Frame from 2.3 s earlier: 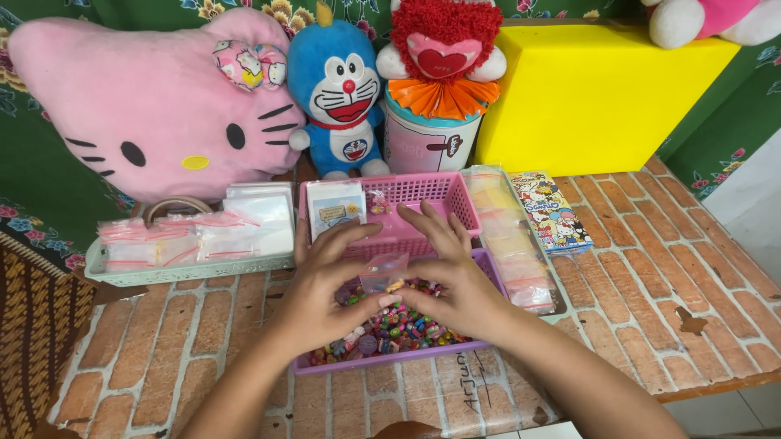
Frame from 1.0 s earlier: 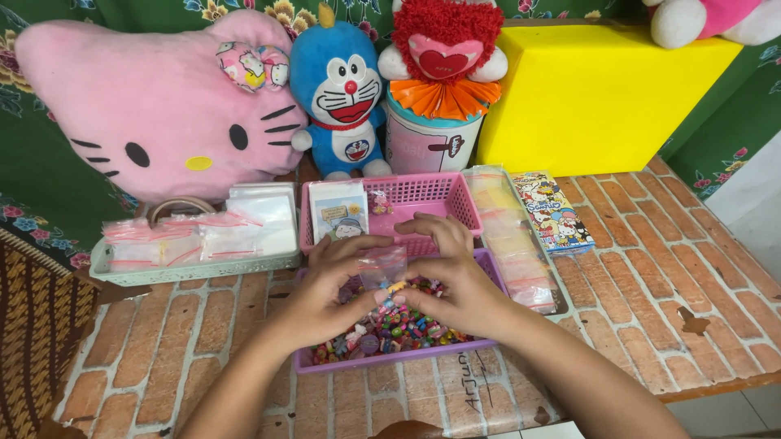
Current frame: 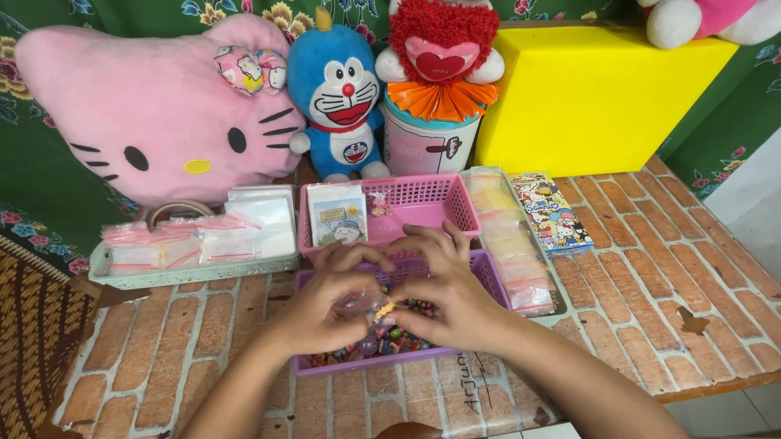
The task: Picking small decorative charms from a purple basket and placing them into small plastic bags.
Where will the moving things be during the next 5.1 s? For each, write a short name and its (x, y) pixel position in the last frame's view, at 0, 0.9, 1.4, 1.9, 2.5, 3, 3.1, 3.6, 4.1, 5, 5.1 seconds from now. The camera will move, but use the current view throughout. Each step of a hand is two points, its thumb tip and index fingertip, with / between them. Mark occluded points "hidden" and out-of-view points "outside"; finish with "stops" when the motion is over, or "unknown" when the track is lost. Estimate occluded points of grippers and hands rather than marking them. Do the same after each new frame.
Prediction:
small clear zip bag with charms: (370, 304) (390, 261) (389, 253) (394, 258) (392, 273) stops
left hand: (372, 318)/(377, 310) (388, 290)/(386, 268) (394, 290)/(387, 281) (388, 289)/(380, 279) (390, 282)/(383, 271) (379, 272)/(376, 272) (381, 272)/(376, 273) (379, 274)/(377, 274) stops
right hand: (383, 314)/(392, 305) (396, 285)/(407, 276) (400, 281)/(405, 275) (397, 282)/(416, 279) (405, 270)/(406, 268) (404, 271)/(401, 261) (403, 271)/(400, 262) (403, 270)/(401, 265) (410, 268)/(406, 263) stops

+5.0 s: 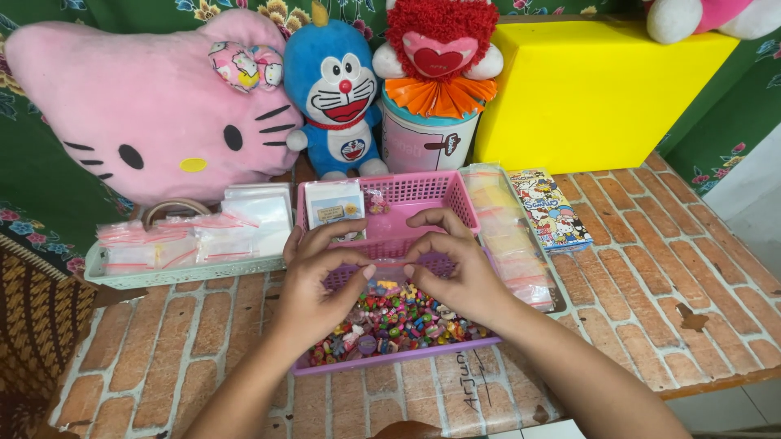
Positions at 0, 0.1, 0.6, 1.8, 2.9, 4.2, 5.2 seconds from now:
small clear zip bag with charms: (388, 276) (388, 277) (390, 280) (391, 288) (390, 295) (389, 280) (382, 261)
left hand: (370, 270)/(372, 269) (372, 271)/(374, 271) (375, 274)/(376, 272) (382, 281)/(384, 279) (382, 288)/(383, 286) (378, 273)/(375, 273) (394, 303)/(378, 284)
right hand: (408, 269)/(408, 261) (407, 270)/(407, 263) (407, 272)/(406, 266) (400, 285)/(401, 277) (396, 286)/(397, 282) (404, 270)/(405, 268) (394, 281)/(396, 274)

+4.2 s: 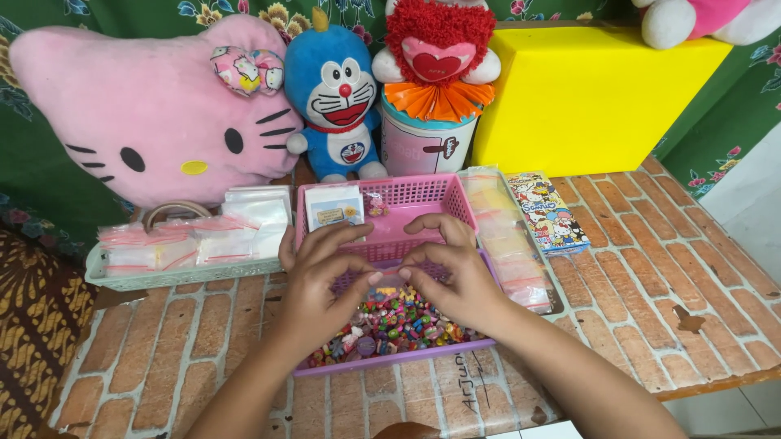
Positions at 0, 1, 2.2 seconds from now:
small clear zip bag with charms: (388, 282) (381, 263) (388, 208)
left hand: (378, 275)/(375, 275) (393, 304)/(378, 286) (338, 251)/(333, 242)
right hand: (403, 272)/(404, 270) (393, 283)/(395, 276) (403, 210)/(397, 204)

